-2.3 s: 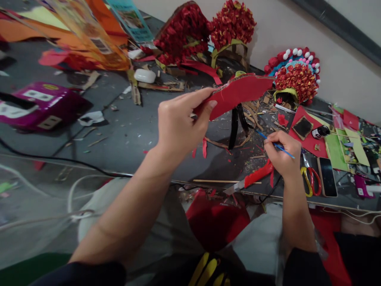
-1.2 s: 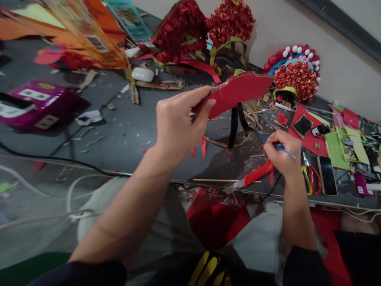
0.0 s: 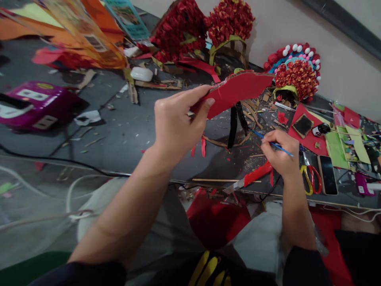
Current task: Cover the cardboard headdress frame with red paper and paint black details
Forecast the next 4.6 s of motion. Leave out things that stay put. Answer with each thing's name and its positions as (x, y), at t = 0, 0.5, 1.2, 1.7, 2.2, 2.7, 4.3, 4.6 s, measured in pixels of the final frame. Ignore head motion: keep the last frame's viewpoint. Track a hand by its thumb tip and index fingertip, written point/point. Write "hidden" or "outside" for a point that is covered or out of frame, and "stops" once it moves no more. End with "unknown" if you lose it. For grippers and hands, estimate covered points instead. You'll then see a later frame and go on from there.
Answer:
right hand: (266, 143)/(266, 149) (267, 142)/(268, 148) (266, 141)/(269, 145) (267, 142)/(269, 148) (267, 141)/(268, 148) (267, 142)/(270, 149) (338, 121)/(341, 128) unknown

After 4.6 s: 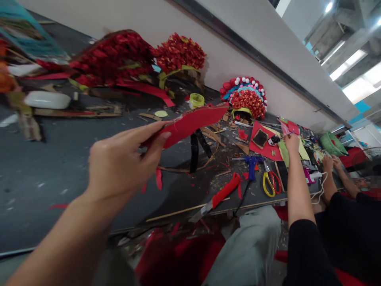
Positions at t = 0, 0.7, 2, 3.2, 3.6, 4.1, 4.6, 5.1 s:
cardboard headdress frame with red paper panel: (192, 128) (189, 127) (145, 105) (130, 99) (124, 96) (115, 91) (145, 100) (147, 100)
blue paintbrush with broader tip: hidden (268, 143) (228, 154) (230, 156) (233, 155) (238, 152) stops
left hand: (164, 132)/(168, 124) (161, 132)/(169, 123) (95, 113)/(101, 108) (66, 113)/(61, 81) (58, 93)/(48, 82) (51, 87)/(39, 82) (91, 111)/(86, 92) (90, 115)/(85, 89)

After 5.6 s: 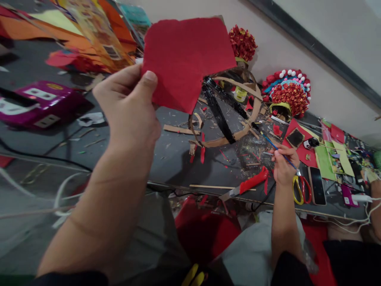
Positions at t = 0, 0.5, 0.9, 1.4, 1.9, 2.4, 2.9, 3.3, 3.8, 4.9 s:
cardboard headdress frame with red paper panel: (195, 74) (207, 81) (200, 77) (206, 81) (215, 88) (226, 99) (234, 112) stops
blue paintbrush with broader tip: (276, 149) (275, 148) (277, 148) (278, 147) (279, 150) (275, 154) (269, 158) (266, 154) (266, 155) (272, 161)
left hand: (163, 68)/(156, 64) (176, 85)/(171, 71) (172, 75)/(163, 70) (180, 77)/(172, 75) (191, 84)/(186, 81) (196, 98)/(199, 93) (212, 113)/(214, 104) stops
right hand: (275, 152)/(277, 154) (272, 151)/(274, 154) (276, 151)/(278, 154) (277, 151)/(280, 155) (274, 152)/(276, 155) (270, 154)/(270, 157) (266, 156)/(264, 159) (263, 154)/(260, 157) (264, 154)/(261, 158) (268, 160)/(265, 163)

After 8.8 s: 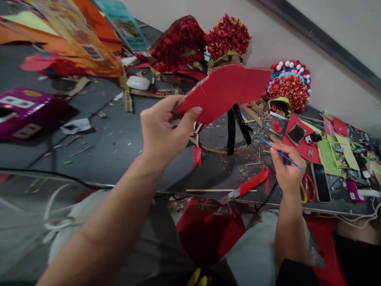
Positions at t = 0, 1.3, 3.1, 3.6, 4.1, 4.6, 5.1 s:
cardboard headdress frame with red paper panel: (226, 98) (196, 83) (198, 85) (198, 85) (206, 98) (205, 98) (209, 98)
blue paintbrush with broader tip: (277, 151) (286, 147) hidden hidden (283, 145) (284, 147) (278, 142)
left hand: (197, 110)/(197, 108) (170, 81)/(161, 98) (172, 81)/(170, 92) (174, 83)/(173, 94) (191, 96)/(188, 102) (189, 97)/(187, 102) (192, 93)/(191, 103)
right hand: (273, 150)/(270, 149) (286, 148)/(286, 150) unknown

